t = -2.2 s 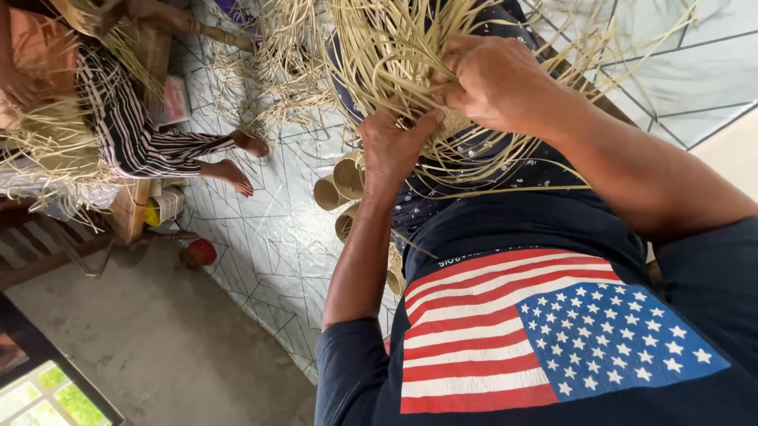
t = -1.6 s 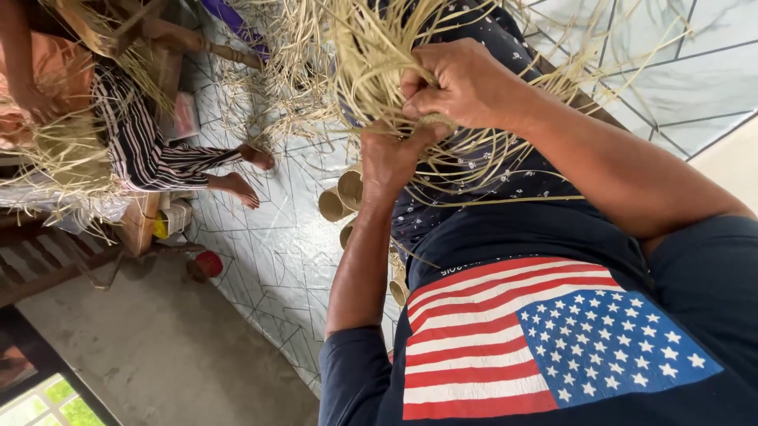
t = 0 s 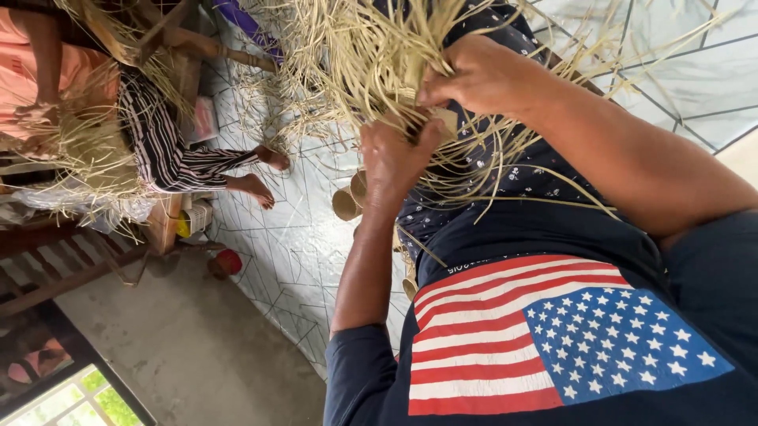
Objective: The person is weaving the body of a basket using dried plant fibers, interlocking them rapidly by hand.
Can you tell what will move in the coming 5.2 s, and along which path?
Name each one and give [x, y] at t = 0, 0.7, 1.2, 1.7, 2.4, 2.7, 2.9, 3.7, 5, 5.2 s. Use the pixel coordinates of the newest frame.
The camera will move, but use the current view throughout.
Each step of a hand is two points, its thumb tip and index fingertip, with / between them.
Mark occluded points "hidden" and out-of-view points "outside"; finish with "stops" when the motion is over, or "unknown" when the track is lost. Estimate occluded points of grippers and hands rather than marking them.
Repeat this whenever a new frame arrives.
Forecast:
partly woven straw basket with loose fibers: [426, 106] [410, 108] [389, 110] [412, 71] [395, 120] [367, 132] [364, 129] [374, 130] [407, 127] [426, 136]
left hand: [435, 128]/[417, 144] [410, 83]/[398, 75] [388, 65]/[387, 49] outside/[427, 3] unknown
right hand: [427, 100]/[434, 109] [510, 44]/outside [423, 135]/[422, 80] [386, 114]/[383, 59] [438, 153]/[421, 112] [405, 167]/[384, 127] [396, 182]/[377, 128] [397, 196]/[374, 154] [406, 185]/[412, 187] [386, 241]/[393, 243]

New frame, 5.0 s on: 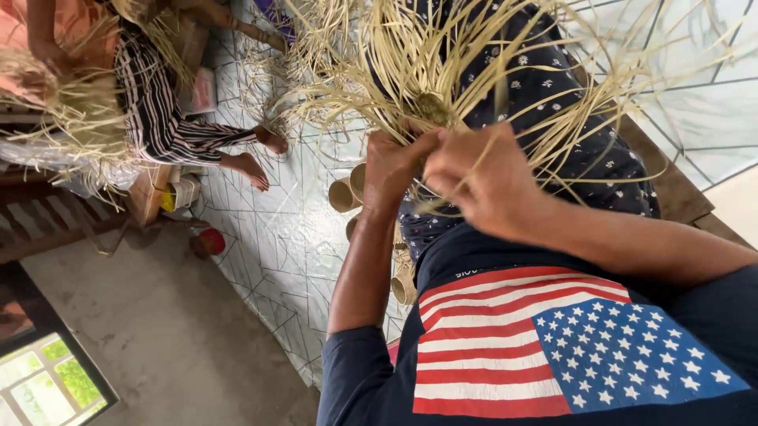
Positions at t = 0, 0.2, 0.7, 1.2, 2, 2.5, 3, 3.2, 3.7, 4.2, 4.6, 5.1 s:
partly woven straw basket with loose fibers: [434, 118] [452, 130] [452, 110] [470, 105] [460, 94] [458, 98] [447, 96] [447, 96] [444, 92] [460, 89] stops
left hand: [440, 135]/[429, 145] [448, 131]/[442, 135] [453, 129]/[445, 125] [459, 148]/[420, 100] [425, 134]/[423, 122] [430, 116]/[431, 112] [429, 108]/[424, 105] [436, 107]/[427, 107] [425, 101]/[426, 105] [424, 100]/[426, 101] [430, 103]/[434, 105] [433, 111]/[433, 111]
right hand: [427, 178]/[433, 180] [399, 233]/[406, 236] [432, 183]/[439, 169] [463, 126]/[487, 84] [470, 111]/[484, 65] [457, 100]/[441, 106] [423, 92]/[431, 87] [422, 94]/[432, 86] [420, 100]/[425, 101] [434, 137]/[443, 159] [457, 136]/[457, 141] [449, 130]/[465, 139]

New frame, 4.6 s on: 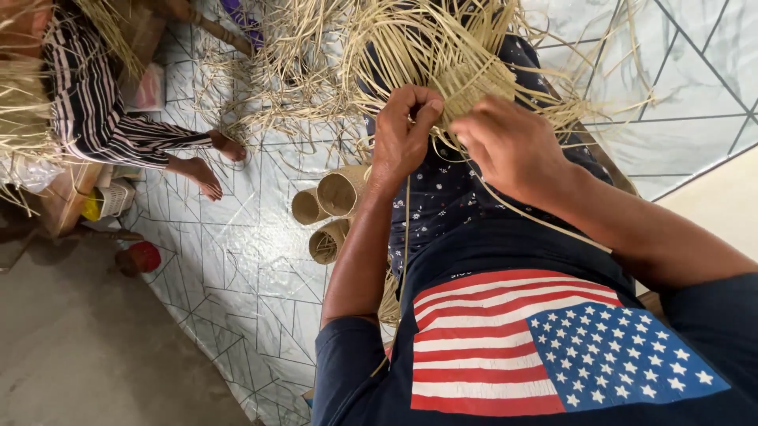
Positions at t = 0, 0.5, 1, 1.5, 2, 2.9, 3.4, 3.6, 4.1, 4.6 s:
partly woven straw basket with loose fibers: [471, 85] [469, 86] [466, 93] [464, 101] [463, 86] [470, 82] [475, 81] [465, 89] [465, 95] [469, 95]
left hand: [434, 101]/[437, 103] [437, 108]/[437, 109] [452, 115]/[433, 116] [444, 113]/[438, 112] [432, 102]/[433, 110] [446, 101]/[447, 105] [444, 99]/[439, 107] [450, 101]/[446, 109] [451, 113]/[444, 117] [453, 108]/[446, 115]
right hand: [465, 130]/[464, 136] [453, 127]/[470, 135] [443, 101]/[443, 97] [448, 98]/[455, 94] [449, 99]/[463, 104] [474, 115]/[488, 121] [466, 117]/[477, 125] [450, 87]/[464, 97] [456, 98]/[462, 93] [448, 89]/[454, 82]

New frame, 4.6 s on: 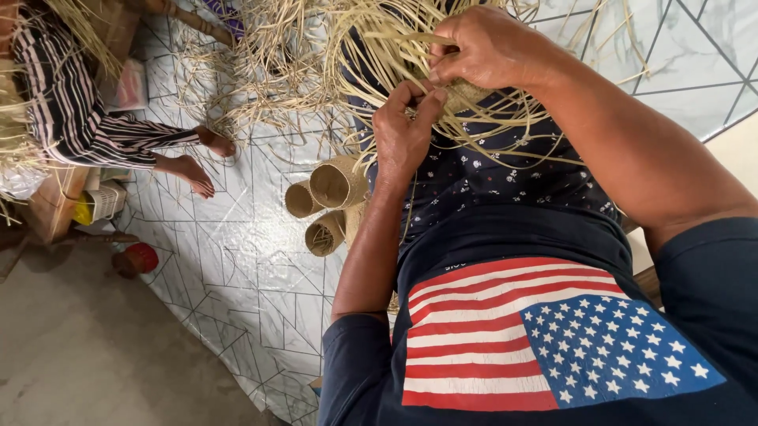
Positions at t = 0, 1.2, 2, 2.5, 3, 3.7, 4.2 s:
left hand: [441, 96]/[434, 104] [440, 95]/[446, 94] [449, 102]/[439, 105] [450, 95]/[441, 90] [448, 93]/[434, 97] [450, 89]/[441, 90] [480, 97]/[468, 96]
right hand: [435, 75]/[441, 68] [465, 112]/[469, 95] [456, 79]/[460, 69] [443, 81]/[457, 74] [464, 133]/[483, 127] [476, 106]/[474, 110] [465, 59]/[465, 74]

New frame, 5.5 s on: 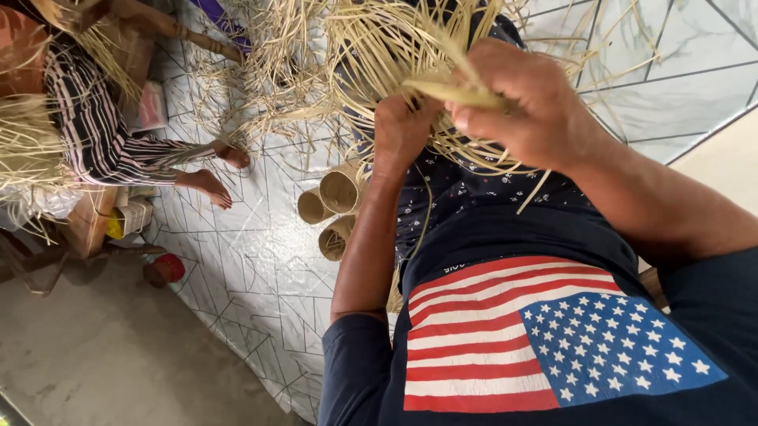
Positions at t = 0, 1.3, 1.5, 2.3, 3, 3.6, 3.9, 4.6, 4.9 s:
partly woven straw basket with loose fibers: [443, 90] [453, 93] [450, 93] [447, 90] [451, 104] [454, 102] [454, 96] [451, 98] [453, 105]
left hand: [439, 102]/[439, 97] [457, 107]/[441, 105] [454, 111]/[435, 137] [445, 102]/[436, 92] [457, 117]/[440, 112] [453, 108]/[439, 103] [448, 118]/[445, 107] [438, 102]/[436, 104] [458, 116]/[444, 99]
right hand: [456, 113]/[479, 118] [459, 93]/[471, 86] [439, 89]/[450, 87] [480, 116]/[487, 111] [449, 101]/[456, 101] [450, 88]/[467, 86] [460, 132]/[470, 132] [476, 126]/[484, 119] [453, 88]/[463, 93]

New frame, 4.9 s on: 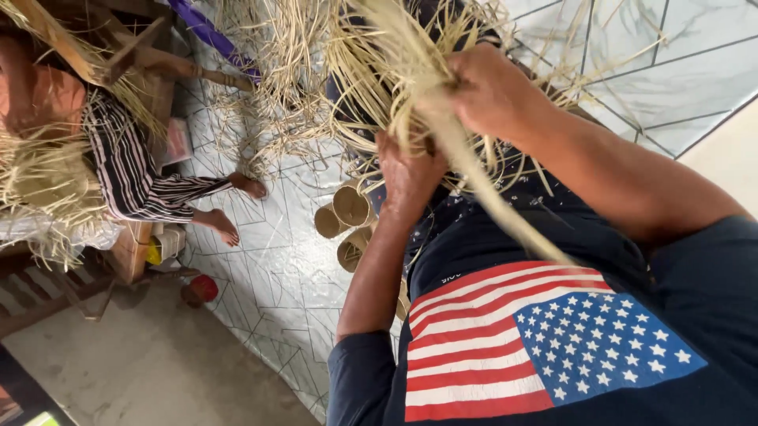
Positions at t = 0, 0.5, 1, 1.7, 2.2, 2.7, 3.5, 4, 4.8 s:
partly woven straw basket with loose fibers: [434, 111] [433, 111] [434, 103] [434, 105] [438, 99] [437, 96] [438, 105] [437, 105] [430, 111]
left hand: [442, 121]/[426, 106] [430, 115]/[422, 114] [430, 107]/[424, 107] [423, 123]/[419, 118] [433, 114]/[426, 102] [441, 107]/[433, 110] [437, 115]/[424, 119] [433, 110]/[427, 102] [430, 127]/[422, 114]
right hand: [429, 96]/[440, 100] [433, 109]/[437, 96] [446, 160]/[452, 144] [469, 116]/[462, 96] [465, 129]/[476, 128] [448, 101]/[442, 103] [436, 103]/[440, 83] [459, 144]/[450, 126] [466, 127]/[498, 131]

